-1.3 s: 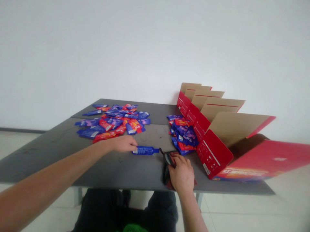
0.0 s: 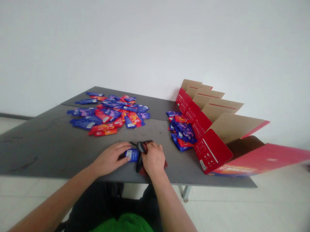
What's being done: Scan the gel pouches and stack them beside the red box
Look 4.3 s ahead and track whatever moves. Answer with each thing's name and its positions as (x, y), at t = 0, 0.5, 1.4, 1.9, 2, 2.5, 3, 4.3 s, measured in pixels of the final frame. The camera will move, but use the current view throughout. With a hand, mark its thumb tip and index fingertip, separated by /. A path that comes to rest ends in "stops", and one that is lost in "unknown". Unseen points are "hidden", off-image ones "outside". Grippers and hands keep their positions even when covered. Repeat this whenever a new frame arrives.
black and red handheld scanner: (144, 157) (155, 155) (145, 154) (145, 154) (154, 154) (151, 155) (152, 153) (136, 157)
right hand: (146, 148)/(146, 146) (155, 149)/(154, 148) (147, 151)/(146, 148) (147, 151)/(146, 149) (157, 149)/(155, 147) (154, 150)/(152, 147) (154, 149)/(152, 148) (139, 151)/(139, 149)

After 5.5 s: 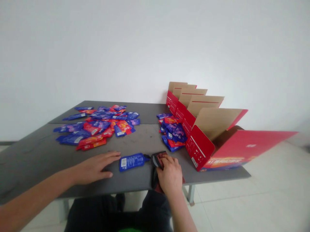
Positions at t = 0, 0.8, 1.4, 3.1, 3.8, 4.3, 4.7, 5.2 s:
black and red handheld scanner: (158, 169) (158, 169) (157, 168) hidden hidden (159, 171) (157, 170) (139, 159)
blue-purple gel pouch: (133, 162) (134, 155) (140, 141) hidden hidden hidden hidden hidden
blue-purple gel pouch: (64, 129) (64, 129) (64, 129) (64, 129) (59, 127) (96, 143) (130, 158) (127, 159)
left hand: (111, 172)/(121, 158) (126, 157)/(131, 158) (141, 139)/(137, 141) (71, 125)/(68, 123) (60, 132)/(58, 131) unknown

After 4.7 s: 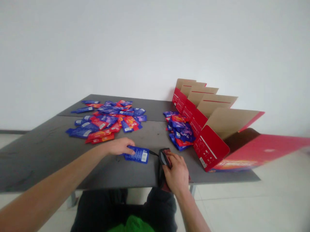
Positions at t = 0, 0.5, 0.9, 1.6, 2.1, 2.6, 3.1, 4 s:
black and red handheld scanner: (165, 168) (147, 156) (139, 158) (150, 152) (151, 153) (152, 153) (148, 153) (154, 153)
blue-purple gel pouch: (137, 155) (134, 155) (128, 157) (135, 156) stops
left hand: (133, 153)/(130, 153) (130, 154)/(131, 150) (130, 158)/(134, 152) stops
right hand: (166, 163)/(162, 157) (150, 150)/(150, 149) (143, 151)/(143, 149) (150, 146)/(150, 144) (152, 147)/(151, 145) (152, 147)/(152, 144) (149, 147)/(149, 145) (153, 146)/(153, 145)

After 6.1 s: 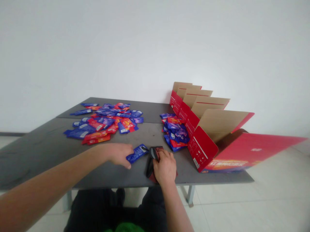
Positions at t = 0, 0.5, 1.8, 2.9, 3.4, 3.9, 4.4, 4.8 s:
black and red handheld scanner: (153, 162) (153, 162) (130, 150) (128, 153) (129, 153) (130, 154) (135, 153) (127, 159)
blue-purple gel pouch: (135, 153) (137, 152) hidden (120, 154) (121, 155) (123, 155) (126, 153) (118, 159)
right hand: (157, 158)/(156, 153) (157, 158)/(156, 154) (131, 149)/(131, 144) (131, 148)/(131, 144) (134, 149)/(133, 144) (131, 149)/(131, 145) (135, 147)/(135, 147) (128, 152)/(129, 151)

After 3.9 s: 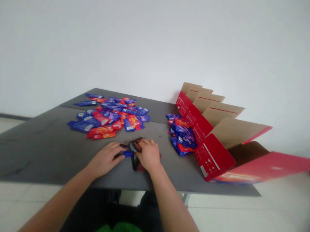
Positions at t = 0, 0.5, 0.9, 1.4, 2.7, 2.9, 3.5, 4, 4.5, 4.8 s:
black and red handheld scanner: (136, 153) (141, 153) (133, 159) (140, 155) (133, 160) (147, 156) (130, 156) (155, 168) stops
blue-purple gel pouch: (128, 153) (131, 152) (124, 158) (128, 158) (124, 158) (132, 158) (121, 158) (132, 157) (133, 161) (131, 160)
left hand: (124, 155)/(126, 152) (123, 155)/(127, 150) (122, 158)/(126, 154) (127, 158)/(132, 150) (126, 161)/(133, 149) (128, 163)/(132, 148) (125, 160)/(132, 150) (128, 162)/(131, 149) (124, 165)/(130, 155) (124, 163)/(126, 156)
right hand: (138, 149)/(138, 144) (142, 146)/(141, 147) (135, 152)/(136, 150) (143, 152)/(141, 148) (137, 155)/(136, 152) (148, 150)/(147, 147) (136, 152)/(135, 147) (161, 164)/(158, 159) stops

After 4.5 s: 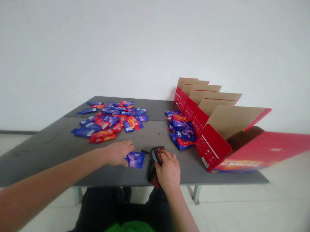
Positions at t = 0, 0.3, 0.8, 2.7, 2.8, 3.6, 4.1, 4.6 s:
black and red handheld scanner: (155, 165) (156, 164) (155, 165) hidden (161, 162) (160, 163) (157, 165) (148, 158)
blue-purple gel pouch: (134, 160) (131, 159) (129, 147) hidden hidden hidden hidden hidden
blue-purple gel pouch: (83, 133) (83, 133) (83, 133) hidden (85, 132) (89, 128) (91, 124) (133, 153)
left hand: (126, 164)/(131, 155) (125, 163)/(127, 155) (128, 147)/(125, 146) unknown

